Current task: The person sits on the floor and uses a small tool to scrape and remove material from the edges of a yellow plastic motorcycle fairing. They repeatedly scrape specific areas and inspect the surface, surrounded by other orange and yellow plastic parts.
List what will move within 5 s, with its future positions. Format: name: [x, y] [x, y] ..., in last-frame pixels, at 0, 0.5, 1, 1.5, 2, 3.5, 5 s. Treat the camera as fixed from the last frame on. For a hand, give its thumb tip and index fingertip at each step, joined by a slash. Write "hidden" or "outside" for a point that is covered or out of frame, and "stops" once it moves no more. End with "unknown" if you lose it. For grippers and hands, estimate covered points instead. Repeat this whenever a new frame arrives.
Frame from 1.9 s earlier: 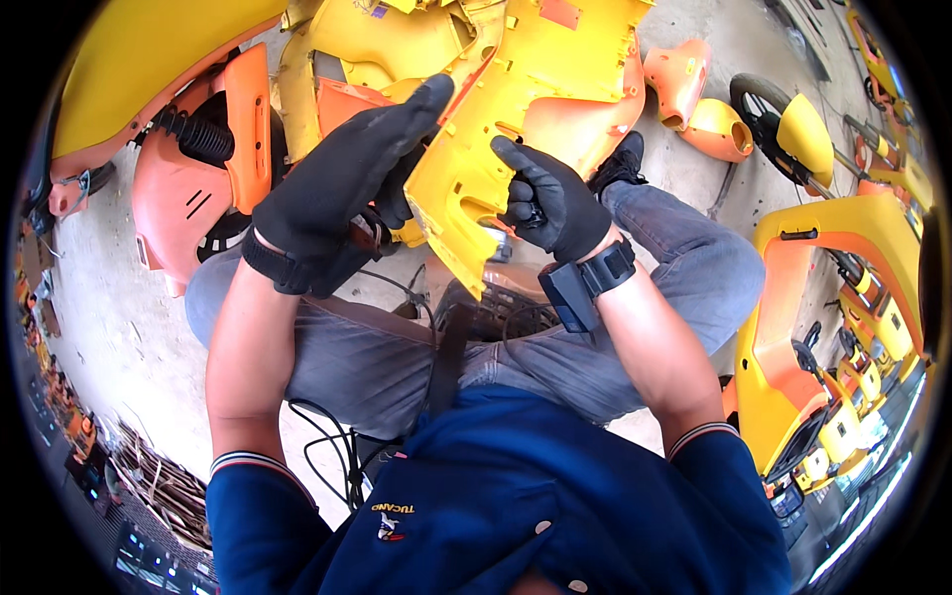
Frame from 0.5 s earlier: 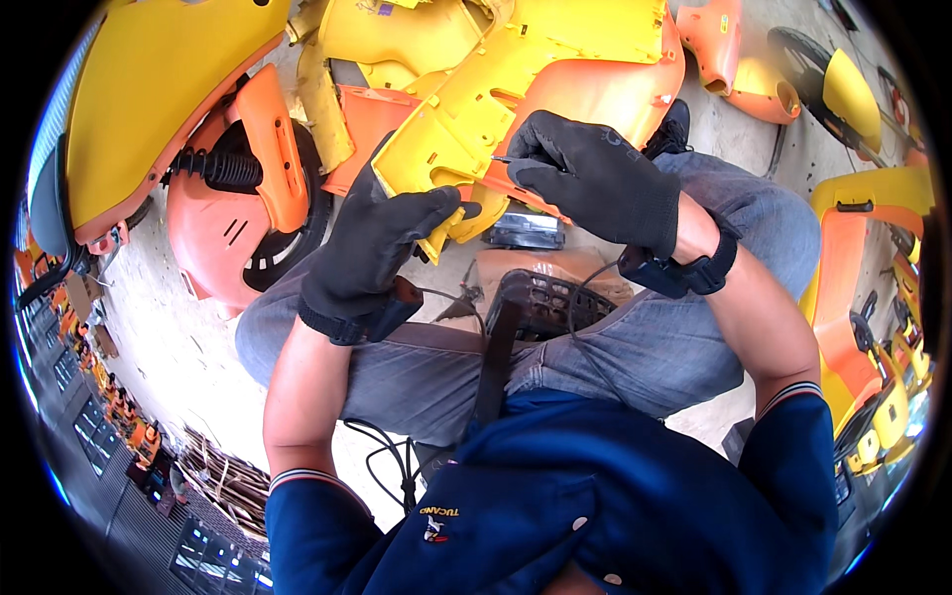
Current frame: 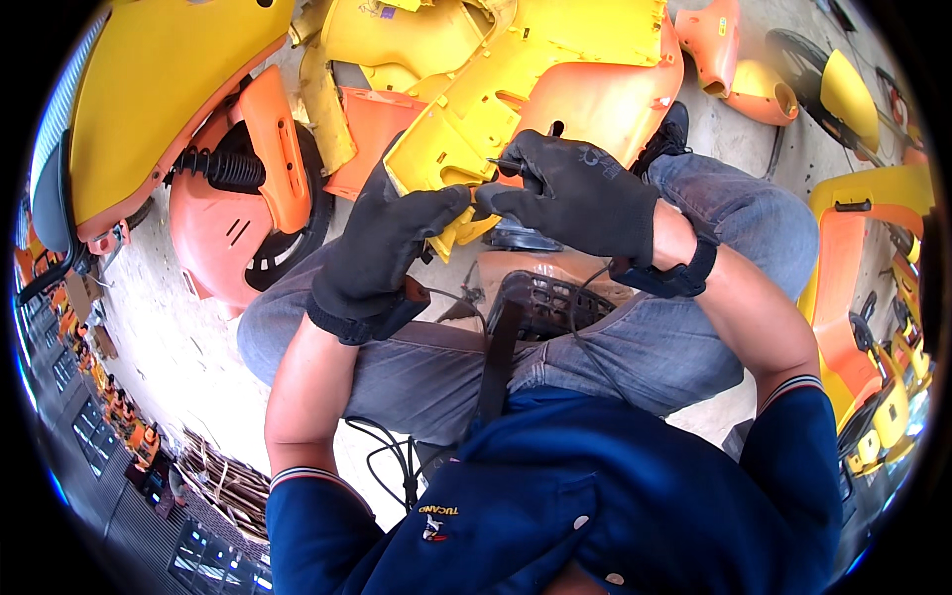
yellow plastic fairing panel: [498, 79] [502, 78] [503, 77] [502, 78] [503, 77] [521, 62] [529, 54]
small black scraping tool: [509, 165] [509, 171] [512, 172] [510, 173] [513, 187] [548, 192] [547, 99]
left hand: [461, 208]/[458, 141] [461, 200]/[461, 148] [462, 212]/[463, 153] [462, 195]/[463, 145] [460, 194]/[472, 150] [443, 165]/[483, 135] [507, 179]/[488, 141]
right hand: [496, 192]/[514, 174] [487, 196]/[519, 180] [489, 195]/[524, 182] [485, 192]/[521, 185] [513, 170]/[512, 186] [516, 135]/[504, 188] [526, 100]/[529, 123]

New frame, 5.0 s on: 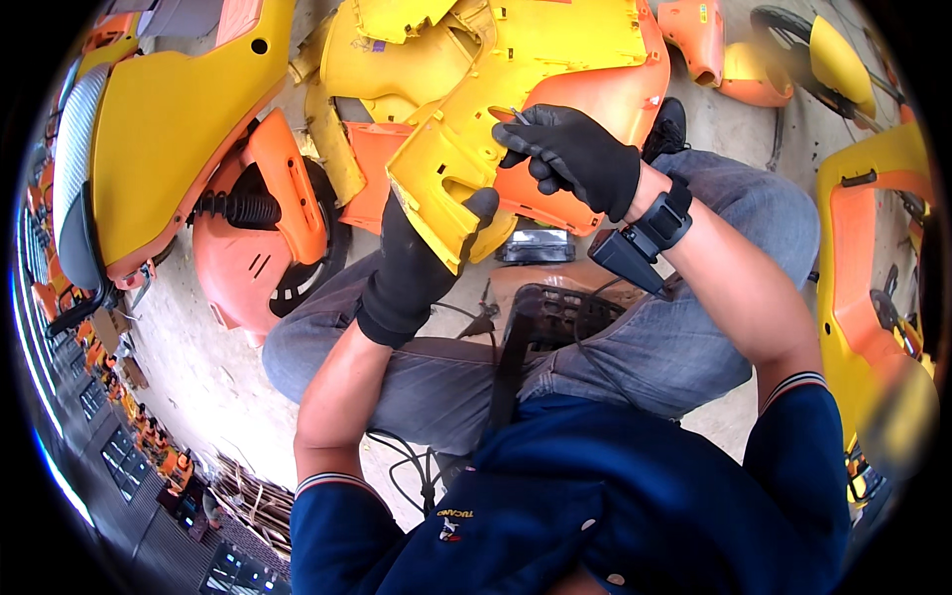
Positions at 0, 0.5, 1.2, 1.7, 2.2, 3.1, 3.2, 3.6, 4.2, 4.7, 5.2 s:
yellow plastic fairing panel: [494, 82] [497, 80] [502, 79] [487, 84] [511, 54] [454, 89] [454, 90] [455, 95] [464, 89] [477, 85] [474, 93]
small black scraping tool: [522, 120] [525, 115] [521, 103] [504, 156] [505, 160] [519, 114] [515, 121] [503, 140] [495, 151] [489, 166] [483, 185]
left hand: [488, 202]/[468, 169] [483, 214]/[462, 164] [489, 211]/[468, 153] [467, 187]/[444, 145] [451, 215]/[460, 161] [407, 195]/[410, 143] [405, 195]/[422, 152] [423, 205]/[417, 166] [421, 211]/[431, 180] [436, 230]/[439, 184] [436, 239]/[430, 187]
right hand: [501, 124]/[510, 145] [503, 125]/[511, 131] [515, 116]/[516, 122] [510, 178]/[500, 139] [475, 182]/[431, 90] [483, 165]/[481, 112] [483, 169]/[484, 115] [474, 180]/[477, 134] [477, 199]/[477, 147] [476, 204]/[477, 162] [480, 210]/[475, 172]

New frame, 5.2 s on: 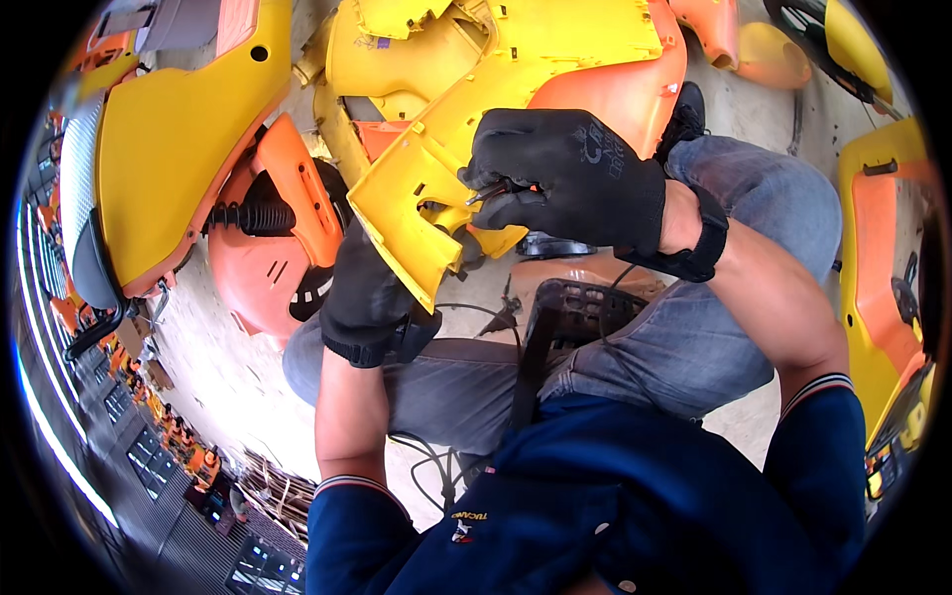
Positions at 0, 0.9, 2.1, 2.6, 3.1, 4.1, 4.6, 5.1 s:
yellow plastic fairing panel: [479, 92] [487, 94] [491, 99] [498, 101] [496, 105] [490, 80] [488, 72] [518, 61]
small black scraping tool: [494, 190] [517, 211] [517, 213] [517, 227] [515, 227] [511, 171] [516, 163] hidden
left hand: [448, 248]/[440, 193] [454, 236]/[443, 188] [457, 249]/[455, 188] [486, 243]/[471, 183] [479, 235]/[474, 184] [461, 208]/[445, 148] [464, 207]/[450, 151] [455, 204]/[451, 152]
right hand: [492, 217]/[485, 177] [503, 202]/[525, 225] [508, 187]/[529, 223] [515, 208]/[507, 220] [522, 225]/[507, 214] [501, 209]/[448, 135] [500, 200]/[466, 127] [490, 267]/[458, 235]

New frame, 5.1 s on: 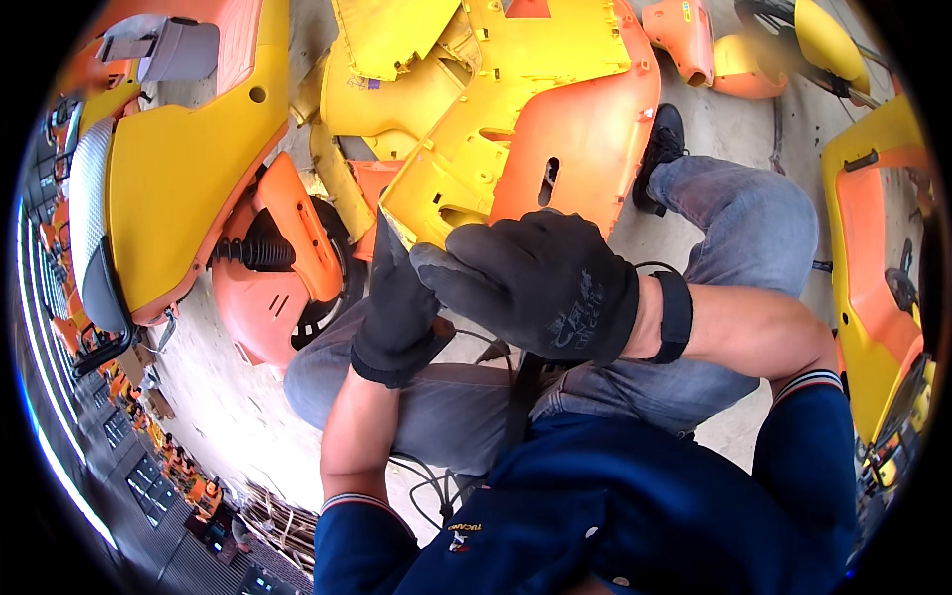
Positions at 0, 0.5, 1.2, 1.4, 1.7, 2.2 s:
yellow plastic fairing panel: [488, 107] [479, 115] [474, 55] [472, 51] [463, 59] [472, 44]
small black scraping tool: hidden hidden [605, 92] [593, 105] [558, 155] [575, 140]
left hand: [439, 240]/[435, 192] [475, 231]/[463, 189] [457, 215]/[434, 156] [445, 209]/[417, 152] [400, 207]/[398, 149] [412, 194]/[407, 148]
right hand: [469, 295]/[438, 267] [485, 248]/[441, 210] [554, 94]/[539, 36] [548, 120]/[535, 65] [531, 179]/[507, 126] [533, 162]/[519, 107]

